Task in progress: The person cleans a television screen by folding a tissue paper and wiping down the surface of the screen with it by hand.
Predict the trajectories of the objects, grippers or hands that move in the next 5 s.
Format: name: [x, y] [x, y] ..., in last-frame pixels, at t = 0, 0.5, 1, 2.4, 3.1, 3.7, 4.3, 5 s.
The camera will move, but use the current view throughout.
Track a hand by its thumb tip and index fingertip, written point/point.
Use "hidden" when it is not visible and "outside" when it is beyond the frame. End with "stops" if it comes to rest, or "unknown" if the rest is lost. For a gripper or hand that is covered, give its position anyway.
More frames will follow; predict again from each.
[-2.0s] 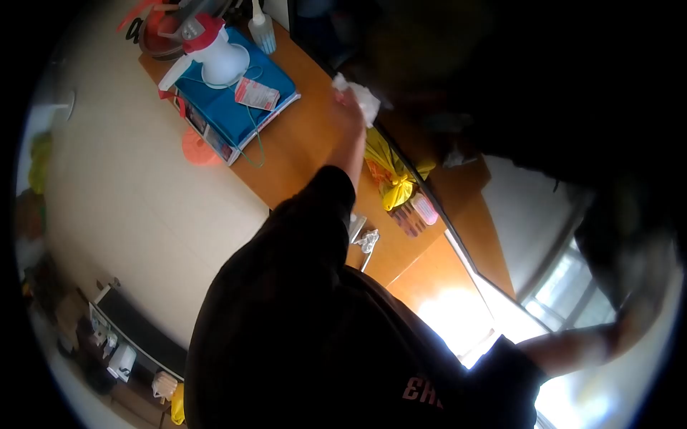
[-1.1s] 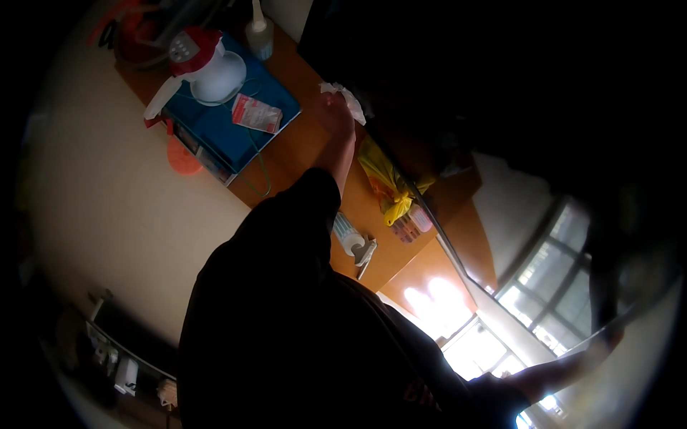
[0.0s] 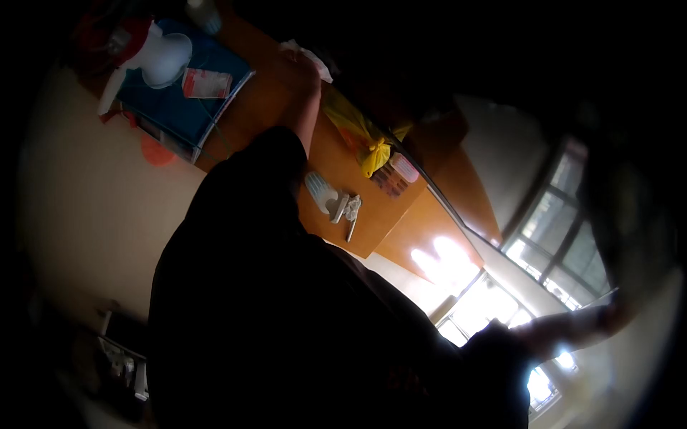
white tissue paper: [310, 59] [379, 125] [426, 180] [406, 241] hidden hidden [464, 211] [487, 223]
left hand: [299, 52]/[296, 57] [375, 121]/[372, 123] [420, 172]/[416, 169] [625, 304]/[638, 293] unknown
right hand: [623, 277]/[633, 272] [647, 267]/[652, 248] [652, 286]/[653, 260] [414, 241]/[413, 235] [457, 218]/[457, 218] [440, 198]/[440, 198] [466, 215]/[466, 217] [482, 222]/[487, 227]

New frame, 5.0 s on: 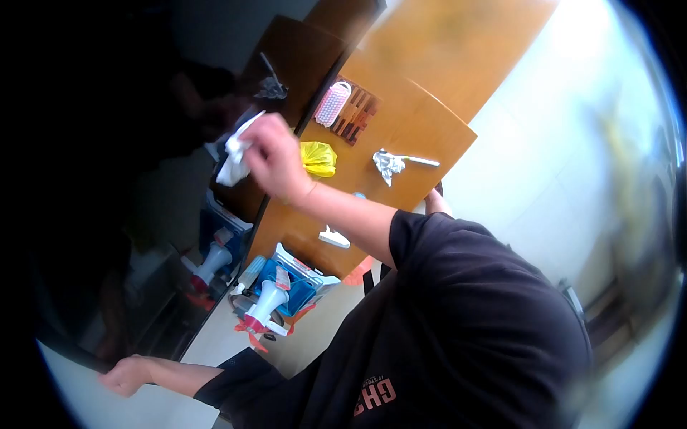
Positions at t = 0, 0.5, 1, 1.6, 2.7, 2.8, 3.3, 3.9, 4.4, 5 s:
white tissue paper: [237, 153] [279, 95] [296, 85] [295, 87] [301, 99] [295, 98] [312, 107] [297, 103] [298, 103] [308, 102]
right hand: [248, 147]/[246, 141] [293, 81]/[300, 78] [306, 76]/[312, 77] [305, 76]/[314, 76] [318, 86]/[318, 84] [304, 79]/[309, 81] [326, 88]/[323, 87] [302, 77]/[306, 78] [301, 80]/[307, 78] [314, 84]/[315, 84]

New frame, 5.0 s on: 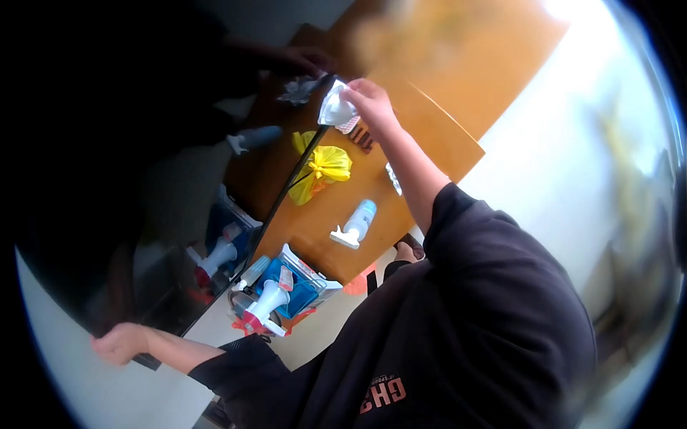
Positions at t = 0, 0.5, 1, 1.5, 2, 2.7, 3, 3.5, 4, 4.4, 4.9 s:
white tissue paper: [336, 105] [279, 149] [220, 205] [173, 262] [174, 287] [213, 292] [220, 294] [232, 296] [268, 309] [291, 325] [296, 324]
left hand: [91, 346]/[90, 329] [93, 339]/[89, 320] [93, 338]/[90, 319] [103, 329]/[92, 324] [111, 326]/[93, 324] [109, 339]/[93, 328] [109, 337]/[93, 327] [161, 351]/[145, 353] [261, 313]/[263, 304] [281, 321]/[285, 315] [286, 321]/[289, 314]
right hand: [344, 89]/[344, 90] [317, 26]/[321, 14] outside [186, 260]/[180, 271] [190, 283]/[181, 291] [225, 287]/[219, 292] [202, 225]/[187, 222] [239, 292]/[232, 290] [200, 276]/[178, 280] [245, 271]/[231, 272] [218, 273]/[191, 274]

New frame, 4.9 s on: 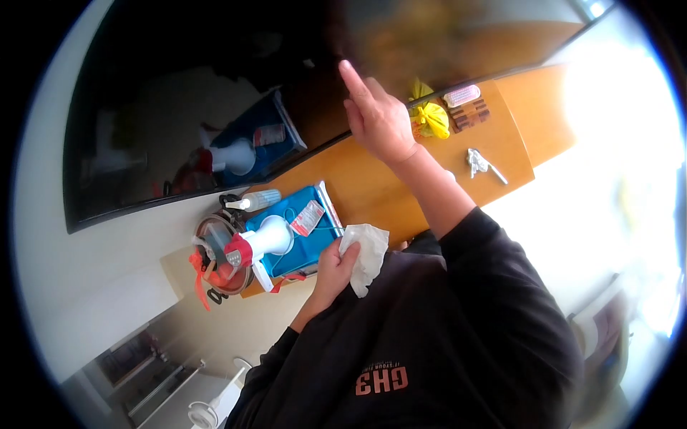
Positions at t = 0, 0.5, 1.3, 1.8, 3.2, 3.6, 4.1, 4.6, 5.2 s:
white tissue paper: [366, 254] [361, 252] [363, 246] [430, 202] [453, 204] [474, 116] [486, 103] hidden hidden
left hand: [356, 243]/[357, 239] [351, 243]/[353, 238] [355, 237]/[352, 227] [371, 143]/[374, 141] [362, 109]/[365, 108] [285, 86]/[270, 64] [389, 137]/[387, 123] unknown
right hand: [354, 105]/[343, 66] [338, 85]/[318, 45] [369, 183]/[369, 177] [437, 191]/[434, 191] [461, 197]/[459, 199] [484, 104]/[480, 108] [502, 83]/[490, 84] unknown

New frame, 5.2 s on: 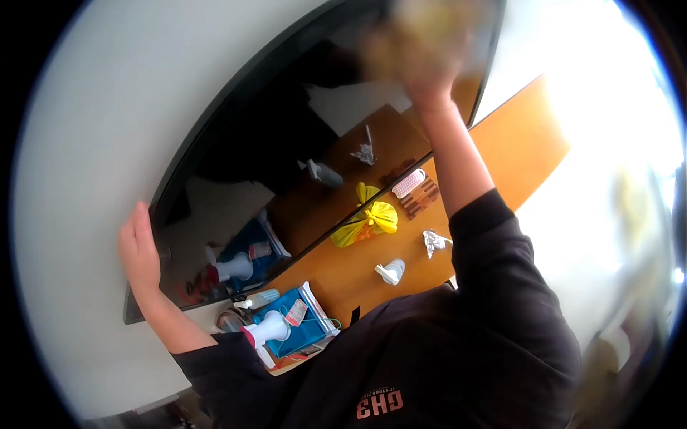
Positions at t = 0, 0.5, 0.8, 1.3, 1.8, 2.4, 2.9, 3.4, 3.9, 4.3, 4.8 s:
white tissue paper: [342, 96] [354, 86] outside [398, 45] [378, 54] [464, 15] [445, 12] [259, 170] [259, 173] [259, 176] [265, 159]
left hand: [138, 206]/[148, 210] [137, 204]/[147, 220] [137, 204]/[146, 212] [130, 206]/[140, 207] [133, 205]/[137, 207] [130, 208]/[135, 210] [133, 205]/[133, 206] [130, 210]/[142, 207] [134, 209]/[144, 203] [129, 207]/[143, 204] [133, 204]/[138, 203]
right hand: [412, 37]/[418, 10] [350, 113]/[331, 81] outside [381, 71]/[387, 30] [357, 83]/[362, 43] [432, 29]/[456, 4] [431, 33]/[441, 6] [272, 193]/[247, 177] [474, 24]/[489, 16] [272, 188]/[248, 179] [465, 42]/[477, 31]

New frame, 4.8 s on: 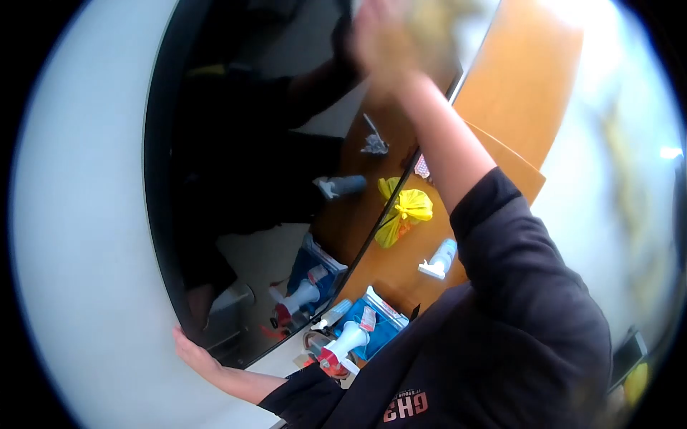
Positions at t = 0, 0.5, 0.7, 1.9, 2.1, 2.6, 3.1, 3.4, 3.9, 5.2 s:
white tissue paper: [237, 263] [231, 249] [232, 247] [241, 237] [247, 55] [405, 19] [249, 19] [323, 129] outside outside
right hand: [360, 1]/outside [251, 248]/[216, 269] [216, 107]/[210, 57] [258, 237]/[226, 253] [258, 103]/[233, 71] [394, 33]/[404, 13] [257, 61]/[219, 31] [325, 103]/[322, 104] outside outside

